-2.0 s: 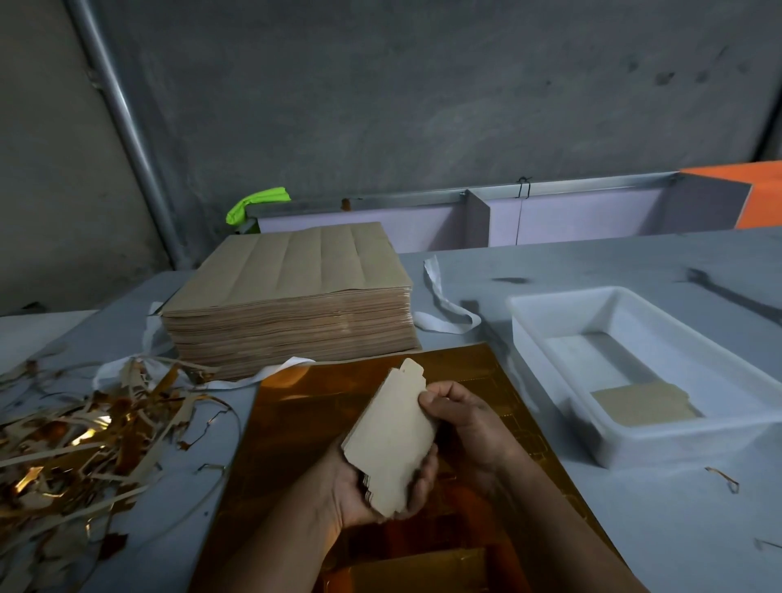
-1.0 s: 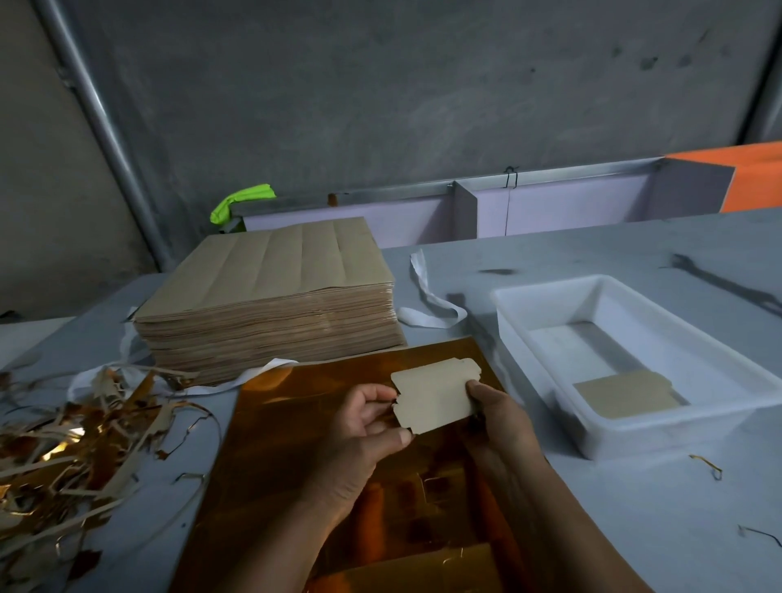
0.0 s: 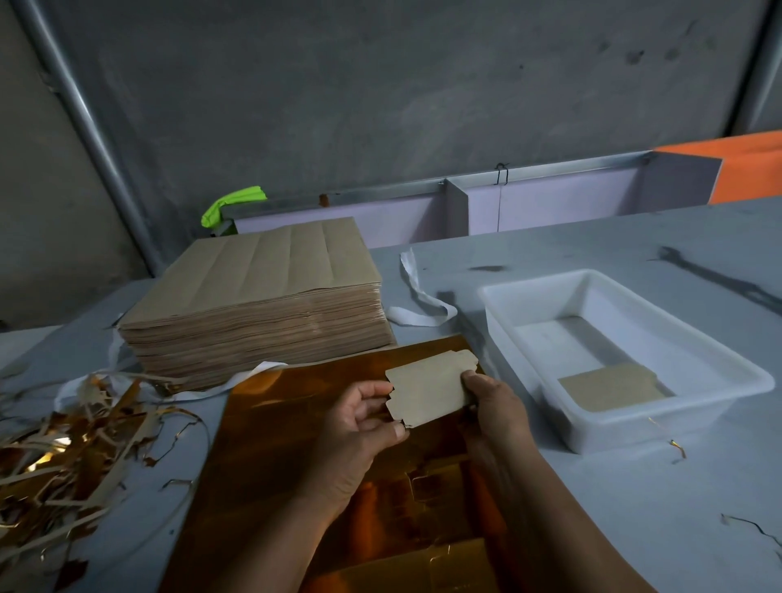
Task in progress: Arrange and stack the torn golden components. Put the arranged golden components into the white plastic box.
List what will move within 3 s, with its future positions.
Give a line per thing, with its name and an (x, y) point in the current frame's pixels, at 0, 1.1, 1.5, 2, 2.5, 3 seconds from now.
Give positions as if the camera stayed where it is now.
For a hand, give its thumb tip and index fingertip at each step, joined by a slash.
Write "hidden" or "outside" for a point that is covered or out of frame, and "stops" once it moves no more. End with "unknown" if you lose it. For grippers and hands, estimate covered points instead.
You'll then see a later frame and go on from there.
small stack of tan-backed die-cut cards: (430, 388) (441, 375) (439, 374) (447, 371) (437, 392) (436, 346)
left hand: (407, 430)/(392, 389) (422, 376)/(417, 367) (432, 366)/(426, 359) (432, 362)/(432, 350) (445, 363)/(449, 365) (418, 338)/(415, 324)
right hand: (460, 377)/(462, 380) (471, 359)/(476, 366) (470, 356)/(478, 364) (476, 356)/(482, 366) (455, 359)/(458, 360) (456, 366)/(452, 365)

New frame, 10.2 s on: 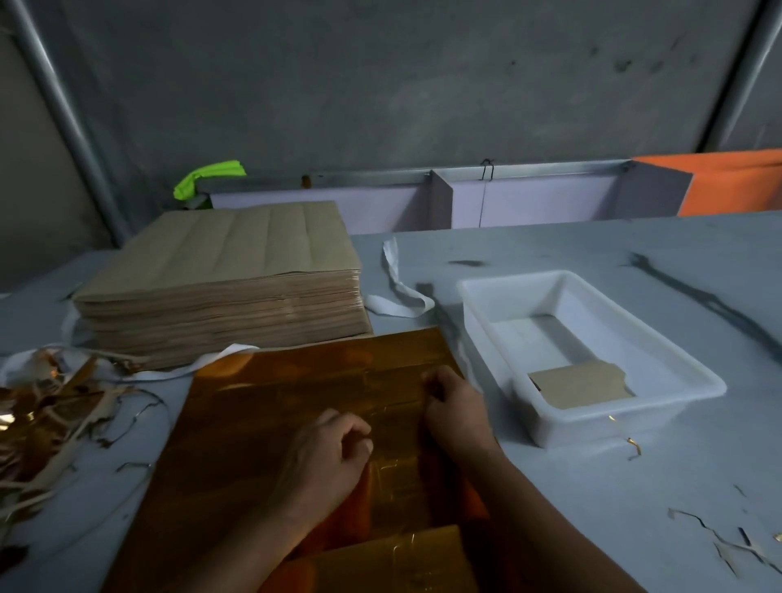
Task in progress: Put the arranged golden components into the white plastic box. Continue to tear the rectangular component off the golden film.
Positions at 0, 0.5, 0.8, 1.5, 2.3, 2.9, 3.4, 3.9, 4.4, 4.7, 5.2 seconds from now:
left hand: (372, 434)/(376, 421) (378, 453)/(358, 418) (376, 449)/(358, 415) (376, 450)/(357, 415) (376, 450)/(357, 415) (375, 449)/(358, 416) (373, 448)/(359, 417) (377, 449)/(358, 417) (380, 459)/(371, 421) (379, 455)/(373, 421) (398, 485)/(387, 427)
right hand: (433, 398)/(416, 382) (461, 419)/(483, 412) (455, 419)/(478, 413) (461, 415)/(474, 420) (483, 393)/(470, 388) (450, 384)/(446, 380) (447, 358)/(433, 389) (471, 380)/(448, 400) (459, 455)/(456, 448) (473, 456)/(467, 456) (480, 455)/(471, 447)

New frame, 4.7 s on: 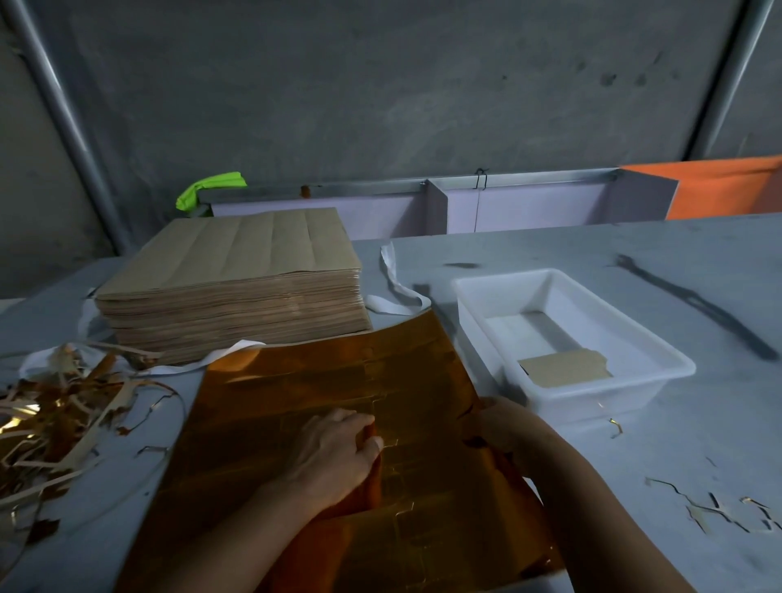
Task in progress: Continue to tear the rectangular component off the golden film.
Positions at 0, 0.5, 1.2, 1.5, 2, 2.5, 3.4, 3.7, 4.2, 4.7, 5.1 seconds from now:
left hand: (381, 434)/(374, 405) (398, 459)/(388, 410) (389, 459)/(386, 410) (389, 459)/(386, 410) (392, 461)/(385, 406) (403, 424)/(391, 420) (389, 444)/(390, 431) (386, 445)/(385, 433) (375, 437)/(375, 429) (368, 430)/(373, 428) (377, 416)/(377, 426)
right hand: (466, 435)/(461, 434) (473, 433)/(464, 427) (478, 433)/(469, 427) (477, 438)/(469, 431) (475, 433)/(472, 434) (473, 432)/(469, 434) (474, 407)/(476, 423) (474, 410)/(474, 424) (472, 410)/(471, 431) (477, 351)/(477, 387) (454, 391)/(467, 410)

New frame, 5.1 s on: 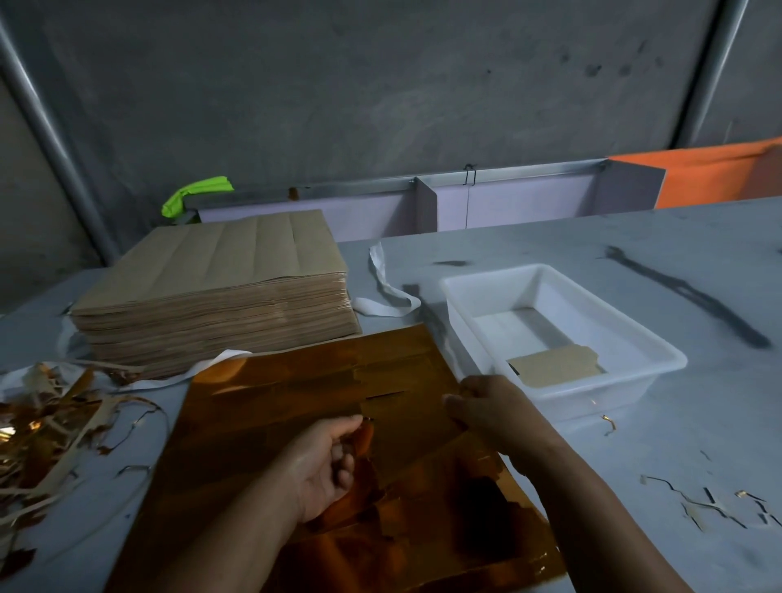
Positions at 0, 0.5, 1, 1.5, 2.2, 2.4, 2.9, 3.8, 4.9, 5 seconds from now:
rectangular golden component: hidden hidden hidden hidden hidden hidden (412, 416) (401, 416) (397, 409) (397, 409)
left hand: (365, 424)/(366, 433) (367, 429)/(368, 436) (369, 432)/(368, 441) (364, 429)/(372, 435) (344, 403)/(367, 434) (334, 392)/(365, 425) (294, 387)/(292, 398) (358, 416)/(360, 379) (359, 421)/(360, 389) (359, 420)/(358, 388)
right hand: (441, 396)/(455, 415) (447, 400)/(453, 416) (454, 404)/(458, 417) (469, 388)/(463, 401) (466, 373)/(464, 391) (452, 375)/(450, 392) (434, 383)/(434, 397) (399, 423)/(400, 391) (403, 406)/(404, 412) (403, 405)/(405, 413)

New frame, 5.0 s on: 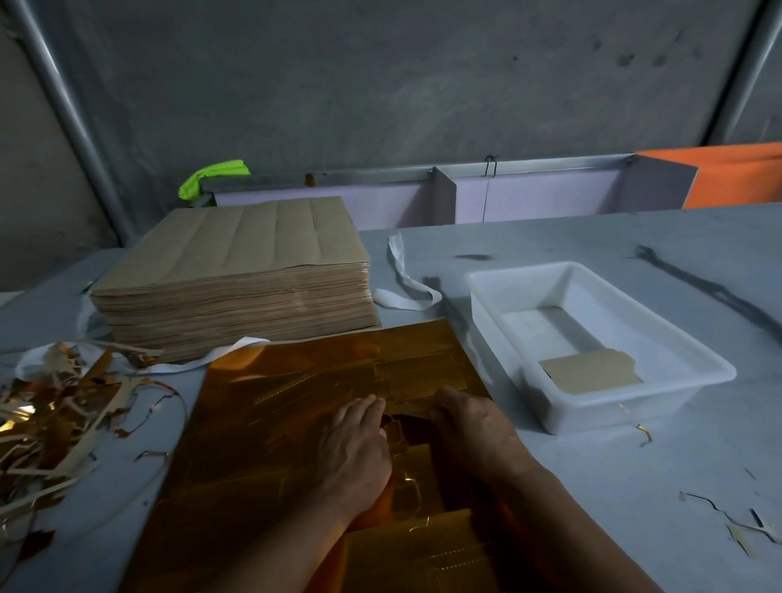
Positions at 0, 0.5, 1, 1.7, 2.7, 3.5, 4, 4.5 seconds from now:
rectangular golden component: (422, 408) (426, 397) (424, 405) (426, 400) (426, 400) (429, 397) (411, 392) (375, 371)
left hand: (382, 417)/(380, 384) (383, 418)/(379, 382) (388, 420)/(397, 370) (394, 413)/(401, 378) (431, 400)/(427, 400) (410, 399)/(407, 389) (385, 390)/(391, 389) (345, 365)/(344, 365)
right hand: (429, 404)/(431, 412) (448, 387)/(450, 397) (432, 414)/(435, 418) (450, 400)/(455, 412) (457, 398)/(449, 398) (464, 397)/(483, 362) stops

